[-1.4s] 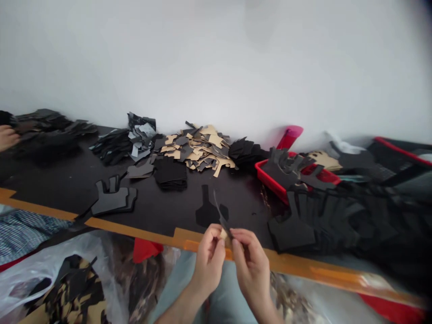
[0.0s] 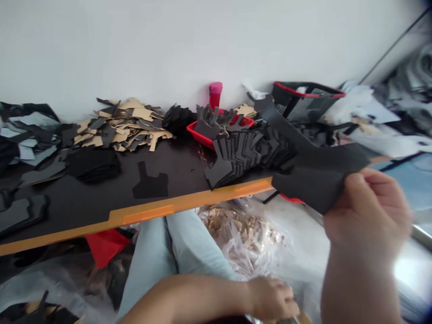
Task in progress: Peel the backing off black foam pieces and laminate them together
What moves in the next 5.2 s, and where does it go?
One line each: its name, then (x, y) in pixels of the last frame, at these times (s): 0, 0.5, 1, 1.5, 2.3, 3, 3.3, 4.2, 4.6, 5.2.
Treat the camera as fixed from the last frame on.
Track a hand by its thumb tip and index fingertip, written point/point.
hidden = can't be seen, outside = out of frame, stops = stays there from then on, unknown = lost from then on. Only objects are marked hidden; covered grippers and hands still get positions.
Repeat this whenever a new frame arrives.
dark grey foam cutout: (317, 171) (222, 189) (144, 197) (145, 180) (147, 183) (148, 184) (149, 184) (150, 185) (150, 186) (147, 186)
left hand: (287, 316)/(284, 315) (195, 211)/(205, 199) (119, 202)/(119, 203) (132, 185)/(136, 183) (135, 189)/(138, 186) (136, 188)/(138, 185) (135, 189)/(138, 186) (137, 188)/(139, 183) (137, 189)/(139, 183) (125, 195)/(126, 190)
right hand: (347, 174)/(355, 172) (234, 219)/(230, 214) (164, 193)/(170, 187) (158, 178)/(159, 177) (160, 178)/(159, 179) (162, 178)/(160, 181) (161, 179)/(161, 181) (160, 182)/(163, 183) (160, 186)/(163, 183) (163, 187)/(164, 184)

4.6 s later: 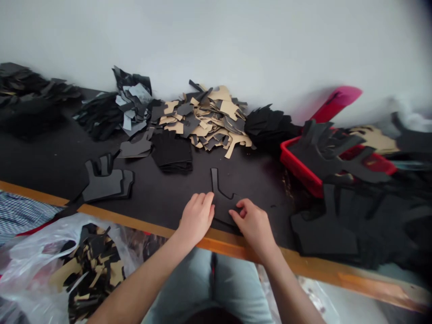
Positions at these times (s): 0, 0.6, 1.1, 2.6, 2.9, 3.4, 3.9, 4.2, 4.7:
dark grey foam cutout: (223, 207) (222, 207) (227, 208) (226, 208) (224, 208) (218, 208) (215, 216) (175, 210) (104, 183)
black fabric cutout: (224, 207) (224, 207) (224, 207) (224, 207) (225, 205) (219, 207) (216, 213) (175, 210) (101, 184)
left hand: (210, 205)/(213, 198) (201, 211)/(202, 205) (213, 222)/(217, 211) (213, 222)/(217, 212) (210, 208)/(203, 191) (205, 203)/(205, 199) (203, 220)/(197, 206) (154, 226)/(142, 203) (98, 178)/(90, 169)
right hand: (233, 211)/(237, 209) (237, 216)/(238, 210) (219, 173)/(217, 166) (212, 171)/(215, 168) (209, 165)/(215, 161) (235, 197)/(230, 194) (230, 214)/(233, 197) (215, 216)/(218, 196) (216, 226)/(215, 219)

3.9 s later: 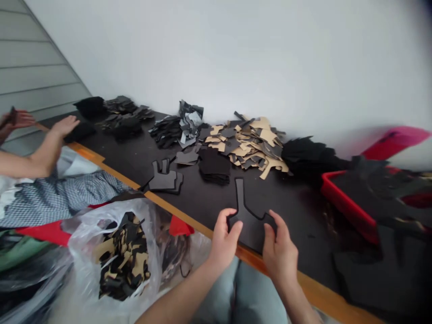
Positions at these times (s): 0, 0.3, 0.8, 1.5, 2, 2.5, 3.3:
dark grey foam cutout: (249, 226) (216, 211) (165, 178) (159, 180) stops
black fabric cutout: (250, 225) (214, 211) (164, 177) hidden hidden hidden hidden
left hand: (241, 225)/(235, 212) (204, 217)/(195, 198) (166, 174)/(162, 167) (213, 166)/(217, 159) (223, 193)/(223, 189) (213, 177)/(212, 172) (267, 239)/(273, 230)
right hand: (267, 225)/(270, 213) (253, 223)/(255, 208) (250, 234)/(248, 230) (255, 236)/(250, 231) (262, 237)/(262, 227) (345, 192)/(353, 187) (423, 199)/(429, 198)

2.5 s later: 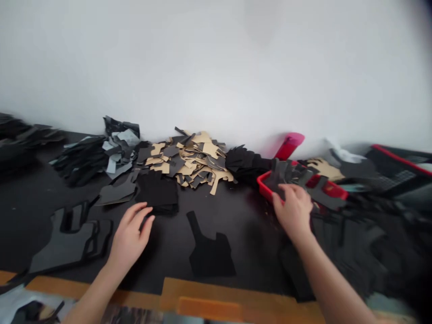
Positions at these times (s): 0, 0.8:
left hand: (151, 217)/(151, 209) (219, 287)/(224, 270)
right hand: (273, 196)/(277, 189) (316, 201)/(318, 197)

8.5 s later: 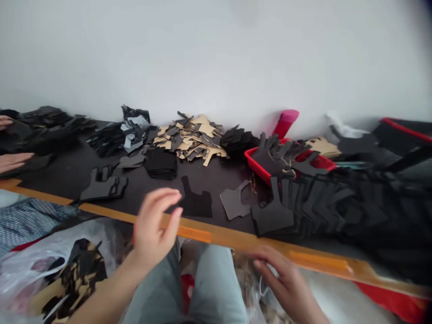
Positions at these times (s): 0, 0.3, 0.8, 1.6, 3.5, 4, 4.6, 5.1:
dark grey foam cutout: (235, 202) (230, 198) (222, 207) (202, 215) hidden (246, 271) (193, 206) (193, 197)
left hand: (181, 210)/(182, 199) (194, 212)/(192, 201) (208, 206)/(209, 207) (199, 233)/(200, 239) outside (232, 273)/(221, 250) (179, 208)/(173, 206) (182, 200)/(183, 196)
right hand: (256, 260)/(249, 256) (227, 205)/(234, 191) (227, 204)/(229, 190) (206, 240)/(202, 231) unknown

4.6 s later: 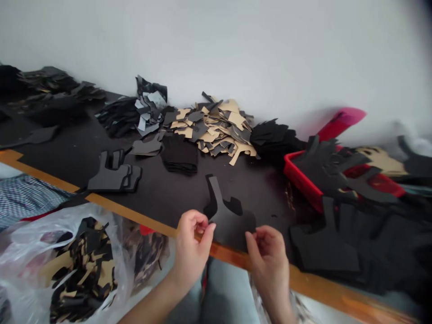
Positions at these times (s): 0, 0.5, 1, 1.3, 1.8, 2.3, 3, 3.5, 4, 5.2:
black fabric cutout: (228, 207) (228, 207) (228, 207) (228, 207) (228, 207) (228, 207) (228, 207) (228, 207) (228, 207) (220, 211)
dark grey foam cutout: (230, 226) (225, 211) (224, 208) (224, 208) (224, 208) (224, 211) (224, 211) (221, 212) (220, 212) (218, 207)
left hand: (210, 224)/(203, 221) (209, 209)/(212, 206) (209, 208)/(210, 203) (210, 207)/(210, 203) (209, 207)/(211, 201) (209, 209)/(211, 200) (209, 210)/(213, 197) (209, 212)/(207, 205) (212, 215)/(207, 208) (207, 224)/(206, 210)
right hand: (250, 234)/(256, 231) (242, 215)/(240, 214) (242, 212)/(238, 211) (242, 212)/(238, 211) (241, 213)/(237, 212) (236, 213)/(236, 212) (236, 214)/(239, 209) (216, 190)/(217, 188) (211, 189)/(212, 188) (221, 221)/(216, 218)

